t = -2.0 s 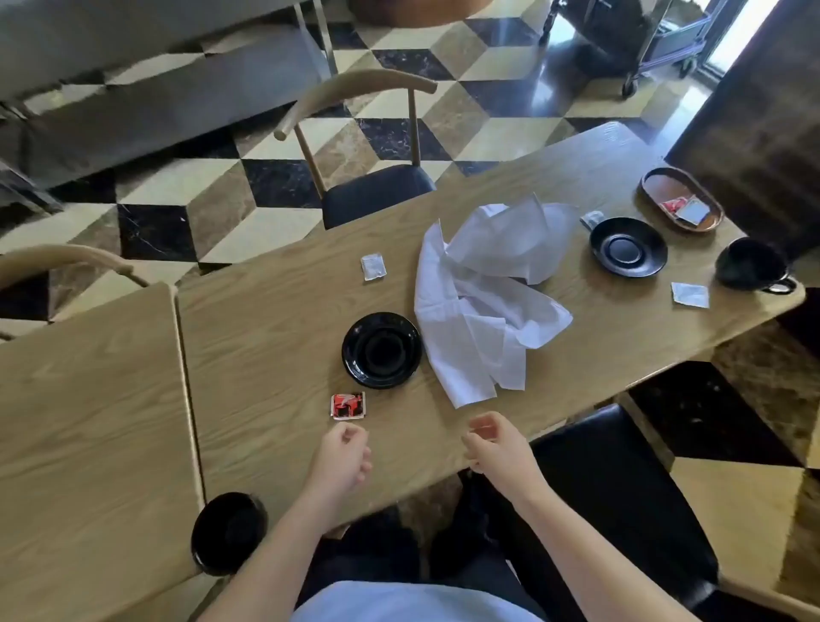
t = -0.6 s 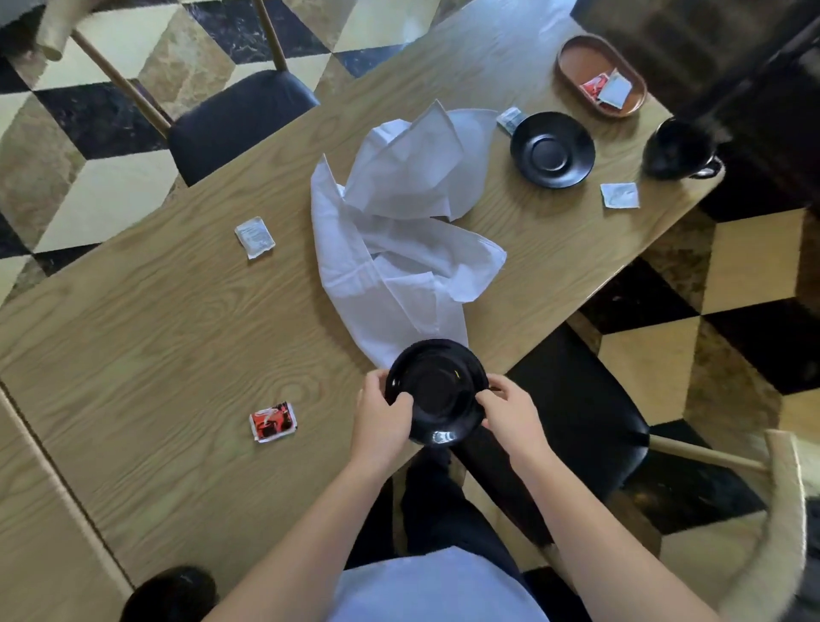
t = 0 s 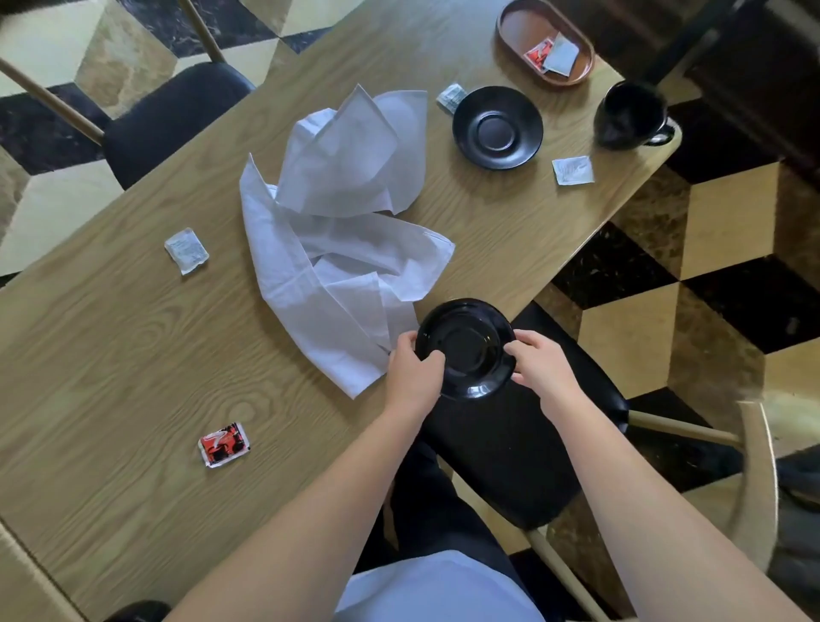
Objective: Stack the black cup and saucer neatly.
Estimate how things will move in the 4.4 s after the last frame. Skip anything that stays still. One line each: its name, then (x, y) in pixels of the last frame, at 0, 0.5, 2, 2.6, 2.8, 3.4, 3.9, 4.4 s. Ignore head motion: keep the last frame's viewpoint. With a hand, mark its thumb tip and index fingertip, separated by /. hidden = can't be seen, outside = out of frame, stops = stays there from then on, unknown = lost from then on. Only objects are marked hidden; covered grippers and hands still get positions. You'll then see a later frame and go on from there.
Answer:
black saucer: (465, 348) (453, 327) (444, 333) stops
black saucer: (497, 128) (497, 128) (497, 128) (506, 124) (487, 106) (252, 76) (226, 126) (238, 140)
left hand: (435, 354)/(426, 332) (427, 333)/(419, 312) (462, 169)/(446, 156) (472, 144)/(469, 129) (445, 122)/(444, 107) (204, 102)/(196, 87) (185, 146)/(170, 133) (194, 159)/(182, 144)
right hand: (507, 344)/(504, 329) (497, 322)/(494, 307) (531, 168)/(534, 163) (530, 143)/(534, 135) (524, 104)/(521, 89) (300, 67)/(303, 71) (264, 113)/(269, 116) (268, 129)/(273, 130)

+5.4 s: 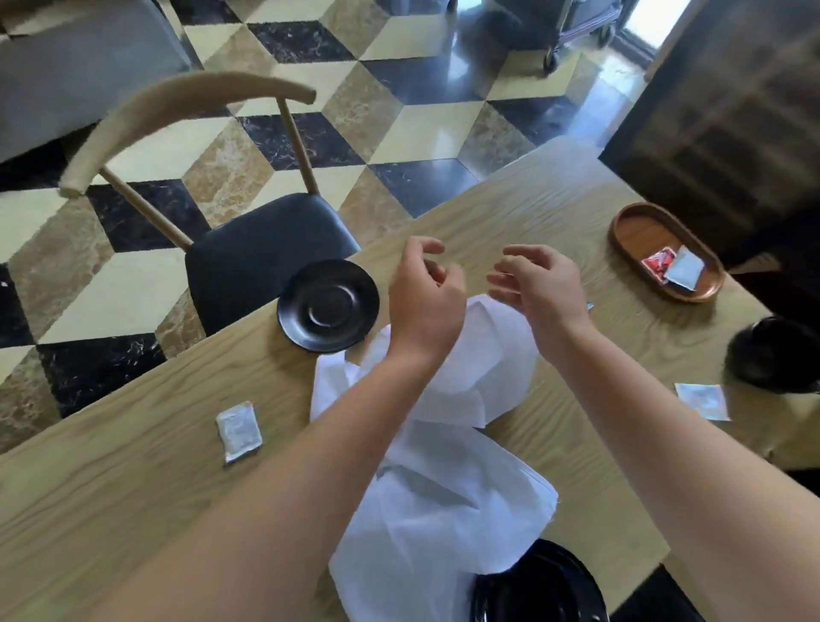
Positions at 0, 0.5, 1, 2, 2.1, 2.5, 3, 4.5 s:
black cup: (774, 355) (774, 355) (761, 350) (549, 617) outside (549, 620) (553, 620) outside
left hand: (445, 267)/(444, 251) (727, 354)/(727, 352) (765, 351)/(729, 328) outside outside outside outside outside
right hand: (506, 265)/(501, 257) (752, 390)/(735, 405) (783, 376)/(765, 379) outside outside outside outside outside

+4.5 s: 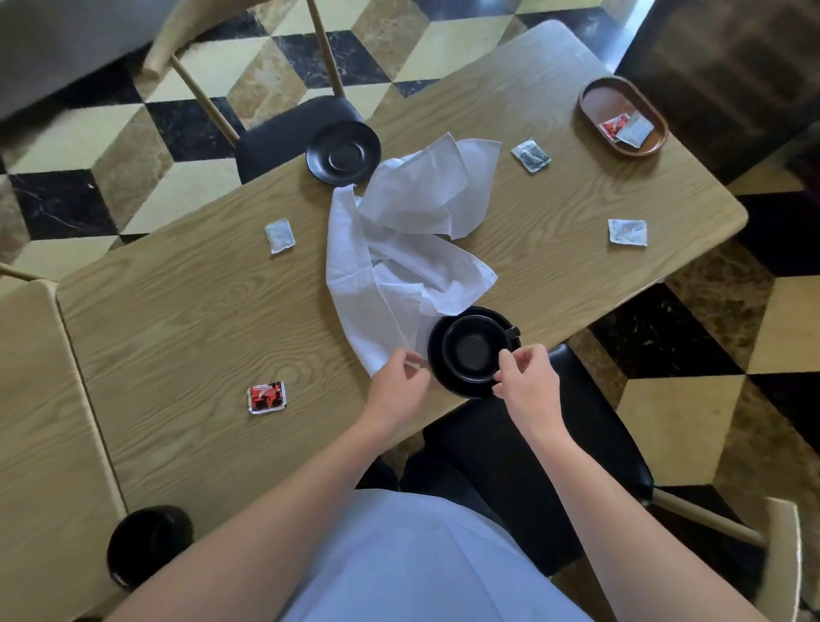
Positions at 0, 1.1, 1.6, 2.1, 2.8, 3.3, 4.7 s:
black cup: (149, 545) (149, 545) (162, 541) (212, 418) (282, 221) (335, 159) (344, 138)
left hand: (422, 370)/(426, 363) (111, 587)/(103, 587) (127, 544)/(142, 512) (201, 449)/(203, 416) (269, 245)/(264, 230) (300, 144)/(317, 126) (326, 145)/(323, 144)
right hand: (504, 351)/(508, 360) (171, 543)/(193, 531) (180, 522)/(180, 506) (217, 399)/(233, 373) (308, 212)/(302, 193) (361, 156)/(352, 165) (367, 137)/(366, 146)

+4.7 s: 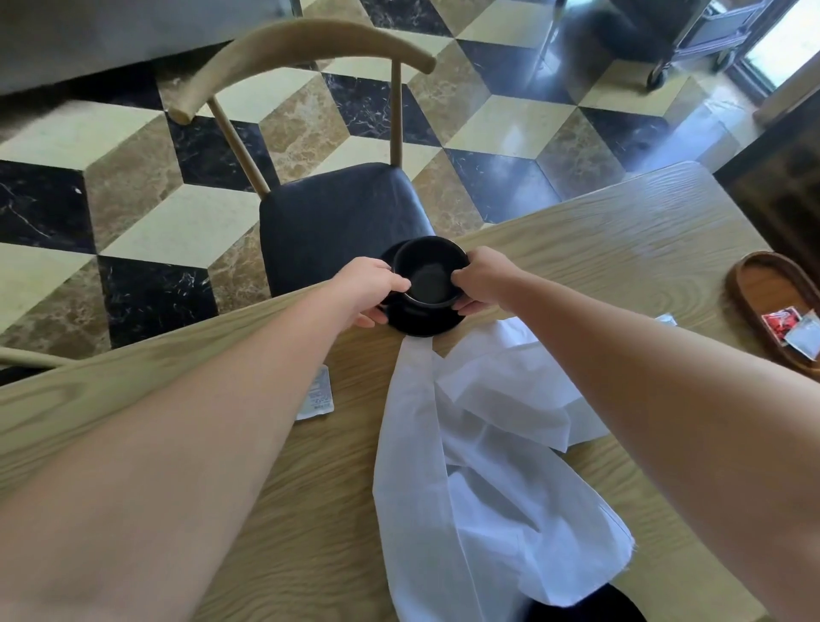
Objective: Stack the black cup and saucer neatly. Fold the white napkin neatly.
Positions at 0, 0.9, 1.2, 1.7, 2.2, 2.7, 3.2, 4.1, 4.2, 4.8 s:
white cloth napkin: (480, 500) (480, 500) (480, 500) (480, 500) (480, 516) outside hidden hidden hidden outside
left hand: (407, 281)/(401, 278) (400, 283)/(377, 284) (383, 312)/(377, 320) (411, 503)/(389, 504) (419, 532)/(414, 567) outside unknown
right hand: (462, 277)/(454, 283) (451, 280)/(448, 291) (467, 305)/(470, 302) (440, 521)/(453, 507) (479, 561)/(485, 589) outside unknown

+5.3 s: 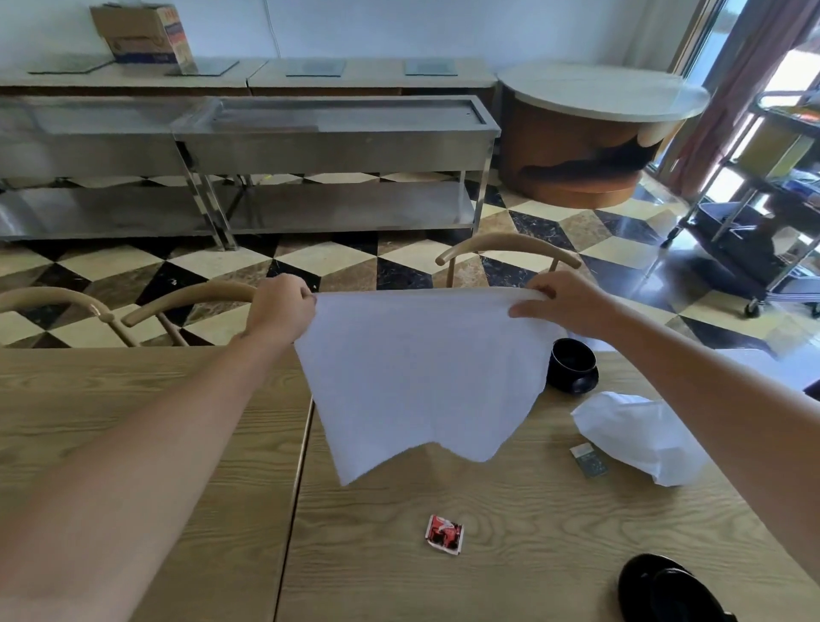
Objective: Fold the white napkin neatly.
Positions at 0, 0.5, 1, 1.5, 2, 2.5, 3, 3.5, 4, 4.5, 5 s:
white cloth napkin: (429, 372) (410, 324) (392, 397) (412, 499) (413, 529) (418, 496) (423, 476) (416, 475) (416, 478) (416, 480) (415, 472)
left hand: (306, 297)/(304, 316) (285, 273)/(288, 275) (285, 428)/(290, 427) (305, 612)/(310, 620) outside (315, 511)/(307, 520) (329, 432)/(327, 432) (325, 426)/(322, 425) (328, 424)/(324, 423) (328, 423)/(322, 423) (390, 488)/(389, 461)
right hand: (508, 312)/(536, 314) (512, 277)/(509, 279) (525, 431)/(524, 429) (543, 604)/(534, 603) outside (528, 515)/(550, 538) (524, 444)/(523, 449) (504, 421)/(508, 426) (503, 422)/(505, 425) (502, 421)/(507, 428) (433, 490)/(429, 460)

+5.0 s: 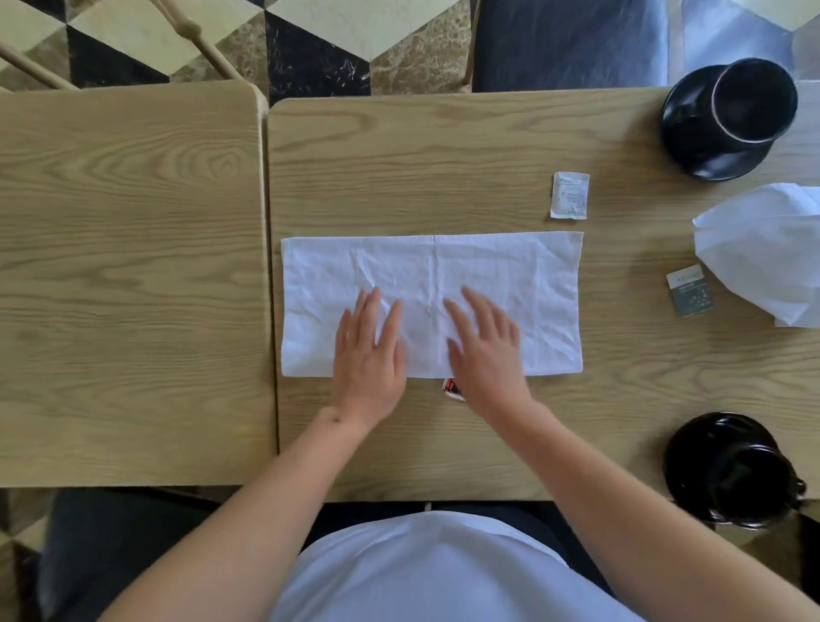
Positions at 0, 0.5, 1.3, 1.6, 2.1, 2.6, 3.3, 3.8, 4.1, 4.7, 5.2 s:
white cloth napkin: (433, 304) (433, 304) (433, 304) (433, 304) (435, 309) (405, 218) (438, 19) (448, 106) (430, 65) (390, 385) (392, 348)
left hand: (397, 342)/(395, 304) (394, 338)/(394, 303) (373, 362)/(361, 339) (546, 375)/(546, 397) (512, 360)/(509, 359) (365, 205)/(369, 200) outside outside outside (334, 510)/(325, 518) (304, 445)/(331, 434)
right hand: (457, 343)/(453, 303) (446, 338)/(442, 306) (527, 304)/(526, 281) (525, 256)/(508, 227) (510, 266)/(528, 260) (497, 85)/(547, 80) outside outside outside (500, 498)/(509, 512) (475, 436)/(459, 424)

